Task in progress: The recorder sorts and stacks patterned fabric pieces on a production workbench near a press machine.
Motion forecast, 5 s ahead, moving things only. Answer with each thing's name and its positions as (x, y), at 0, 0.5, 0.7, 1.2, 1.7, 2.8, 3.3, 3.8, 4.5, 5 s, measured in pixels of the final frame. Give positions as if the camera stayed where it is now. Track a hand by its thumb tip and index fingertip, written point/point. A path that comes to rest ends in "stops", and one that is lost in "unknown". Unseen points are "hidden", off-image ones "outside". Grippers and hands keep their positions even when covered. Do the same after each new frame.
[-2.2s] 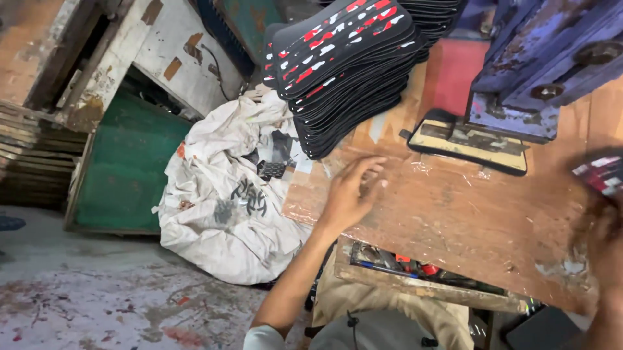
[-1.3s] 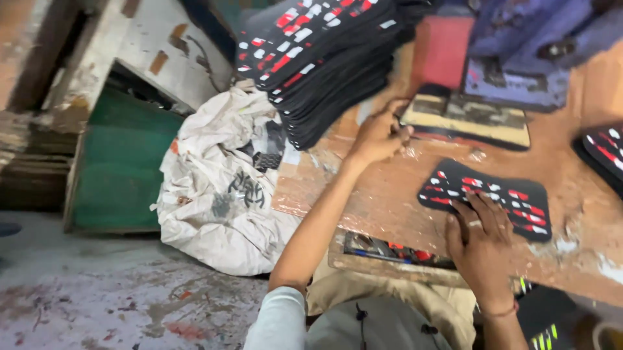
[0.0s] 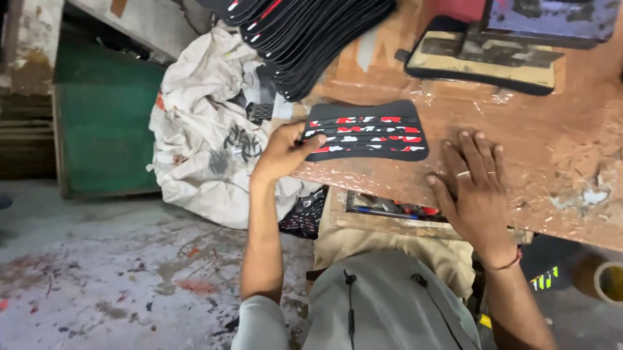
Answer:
black fabric piece with red and white pattern: (366, 133) outside outside outside outside outside outside outside hidden hidden
black fabric piece with red and white pattern: (477, 82) (477, 82) (477, 82) (477, 82) (477, 82) (378, 126) (361, 137) (362, 139) outside outside
black fabric piece with red and white pattern: outside outside outside (495, 162) (498, 152) (491, 152) (477, 75) (468, 87) stops
black fabric piece with red and white pattern: hidden hidden hidden outside outside outside outside outside outside (488, 160)
left hand: (323, 140)/(324, 136) (253, 38)/(246, 19) outside (374, 124)/(372, 98) (394, 92)/(381, 53) (330, 141)/(331, 118) (322, 137)/(325, 131) (323, 142)/(323, 134) (306, 27)/outside (380, 47)/outside
right hand: (430, 178)/(445, 143) (428, 181)/(439, 150) (467, 170)/(482, 149) (477, 179)/(492, 154) (463, 181)/(462, 165) (415, 202)/(441, 155) (402, 112)/(429, 68) (426, 179)/(440, 143) (607, 124)/outside (445, 179)/(473, 145)

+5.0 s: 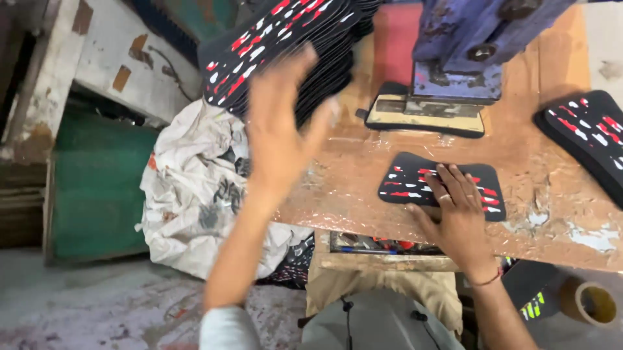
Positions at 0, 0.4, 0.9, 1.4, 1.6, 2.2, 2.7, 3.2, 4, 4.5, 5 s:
black fabric piece with red and white pattern: (424, 129) (424, 129) (396, 138) (328, 172) (330, 178) (329, 170) (260, 41) stops
black fabric piece with red and white pattern: (441, 187) (443, 177) (445, 186) (426, 122) (423, 128) (423, 128) (423, 128) (423, 128) (430, 128) (333, 167) (333, 168)
black fabric piece with red and white pattern: (589, 131) (589, 131) (589, 131) (589, 131) (589, 131) (589, 131) (589, 131) (504, 171) (455, 178) (429, 116) (424, 125)
left hand: (334, 103)/(306, 49) (373, 125)/(356, 97) (351, 159)/(351, 130) (298, 188)/(299, 183) (298, 190)/(300, 183) (292, 181)/(292, 175) (224, 97)/(193, 77) (352, 163)/(348, 148) (372, 131)/(370, 115) (300, 182)/(301, 183) (299, 182)/(300, 181)
right hand: (414, 206)/(432, 175) (411, 200)/(428, 169) (389, 237)/(408, 196) (369, 157)/(384, 118) (375, 167)/(386, 129) (398, 209)/(406, 179) (492, 182)/(514, 155) (424, 209)/(437, 185) (392, 225)/(412, 189) (374, 155)/(390, 111) (397, 203)/(406, 169)

